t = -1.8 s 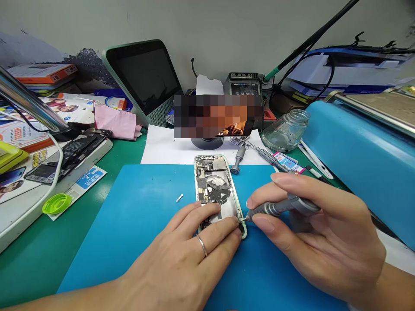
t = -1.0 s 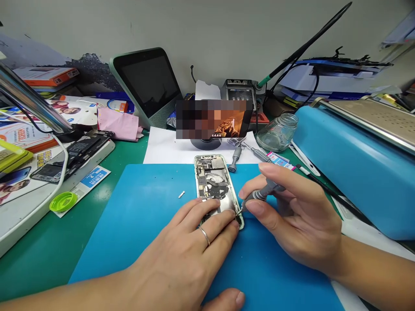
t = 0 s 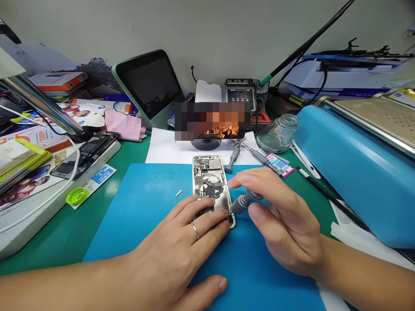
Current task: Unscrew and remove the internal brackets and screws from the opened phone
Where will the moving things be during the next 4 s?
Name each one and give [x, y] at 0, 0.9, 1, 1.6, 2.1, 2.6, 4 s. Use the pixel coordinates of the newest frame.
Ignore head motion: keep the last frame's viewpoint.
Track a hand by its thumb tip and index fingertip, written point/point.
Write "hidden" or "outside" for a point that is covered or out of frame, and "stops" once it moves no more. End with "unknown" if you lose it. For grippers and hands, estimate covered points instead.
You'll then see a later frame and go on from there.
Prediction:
right hand: [248, 204]/[231, 178] [243, 211]/[232, 185] [239, 209]/[232, 184] [245, 212]/[238, 191] [248, 208]/[236, 184] [251, 202]/[234, 180] [237, 207]/[243, 171]

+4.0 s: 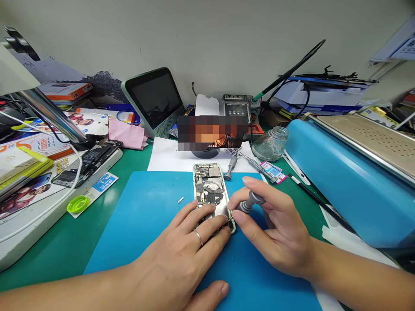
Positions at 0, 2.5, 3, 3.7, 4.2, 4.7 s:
grey precision screwdriver: [248, 204] hidden hidden [246, 189] [245, 192] [242, 193]
left hand: [224, 276]/[234, 231] [215, 247]/[230, 226] [217, 248]/[228, 227] [232, 284]/[221, 234] [223, 266]/[219, 225] [231, 279]/[219, 223]

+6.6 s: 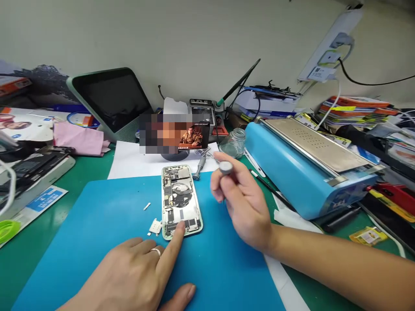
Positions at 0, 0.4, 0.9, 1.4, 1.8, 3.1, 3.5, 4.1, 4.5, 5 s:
grey precision screwdriver: [224, 174] [231, 198] [234, 235] [198, 231] [206, 225] hidden hidden hidden [214, 222] [222, 196]
small square silver metal bracket: [156, 226] [156, 226] [156, 226] [156, 226] [156, 226] [156, 226] [156, 226] [156, 226] [156, 226] [147, 231]
left hand: [190, 277]/[188, 226] [193, 274]/[187, 226] [146, 217]/[142, 204] [156, 226]/[149, 213] [157, 224]/[149, 217] [144, 211]/[138, 196] [141, 208]/[136, 195] [153, 237]/[150, 218] [146, 256]/[148, 220] [128, 264]/[144, 223]
right hand: [229, 178]/[213, 158] [202, 202]/[210, 193] [195, 237]/[183, 210] [179, 231]/[171, 213] [181, 227]/[173, 207] unknown

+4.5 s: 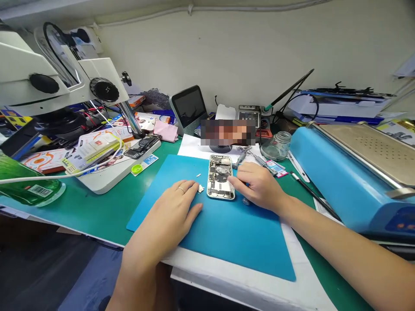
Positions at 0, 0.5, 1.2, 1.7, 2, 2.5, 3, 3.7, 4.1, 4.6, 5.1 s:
grey precision screwdriver: [246, 199] [258, 181] stops
small square silver metal bracket: [200, 188] [199, 192] [217, 185] [229, 179] [225, 184] [221, 185] [219, 185] [221, 186] [223, 187] [222, 187] [215, 187]
left hand: [198, 204]/[200, 186] [192, 199]/[199, 184] [200, 205]/[200, 181] [227, 223]/[220, 191] [228, 220]/[221, 192] [227, 222]/[224, 203] [218, 209]/[219, 198] [225, 217]/[223, 177] [224, 216]/[220, 177] [225, 216]/[220, 178] [219, 214]/[212, 187]
right hand: [224, 185]/[221, 173] [200, 192]/[198, 188] [198, 194]/[194, 183] [225, 184]/[224, 176] [221, 186]/[222, 181] [226, 182]/[221, 187] [225, 185]/[219, 190] [225, 185]/[218, 185] [221, 190]/[214, 183] [221, 188]/[214, 182] [216, 188]/[213, 186]

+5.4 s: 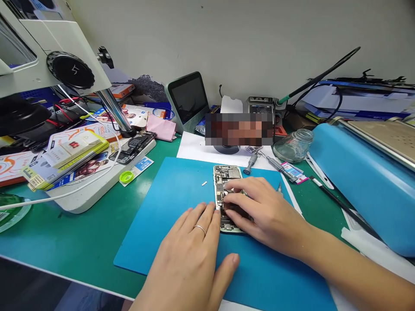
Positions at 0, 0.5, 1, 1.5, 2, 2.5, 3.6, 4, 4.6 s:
left hand: [230, 251]/[221, 210] [227, 249]/[219, 212] [224, 248]/[222, 213] [226, 243]/[224, 211] [227, 250]/[225, 216] [227, 251]/[226, 217] [235, 255]/[231, 214] [235, 254]/[231, 212] [231, 243]/[230, 214]
right hand: [228, 204]/[224, 203] [225, 209]/[221, 208] [234, 207]/[232, 216] [235, 210]/[227, 217] [226, 211]/[220, 208] [224, 211]/[219, 208] [224, 202]/[216, 201] [223, 201]/[214, 201] [223, 202]/[211, 200]

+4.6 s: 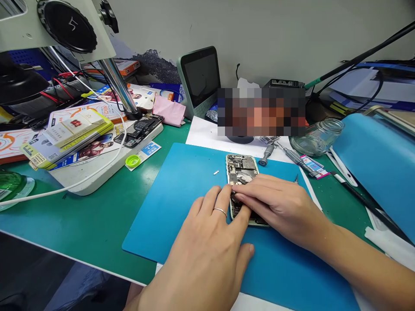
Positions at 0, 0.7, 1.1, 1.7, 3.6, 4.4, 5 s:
grey precision screwdriver: [296, 181] [296, 181] [296, 181] [296, 181] [329, 195] [282, 200] [273, 195]
small square silver metal bracket: [235, 194] [235, 197] [235, 198] [236, 200] stops
left hand: [248, 237]/[246, 207] [251, 238]/[243, 207] [251, 242]/[241, 207] [253, 252]/[239, 211] [248, 241]/[240, 202] [241, 240]/[239, 202] [237, 239]/[239, 201]
right hand: [240, 194]/[227, 191] [238, 197]/[232, 199] [239, 199]/[235, 202] [243, 199]/[232, 196] [305, 191]/[305, 196] [275, 183]/[277, 200] [269, 180]/[268, 194]

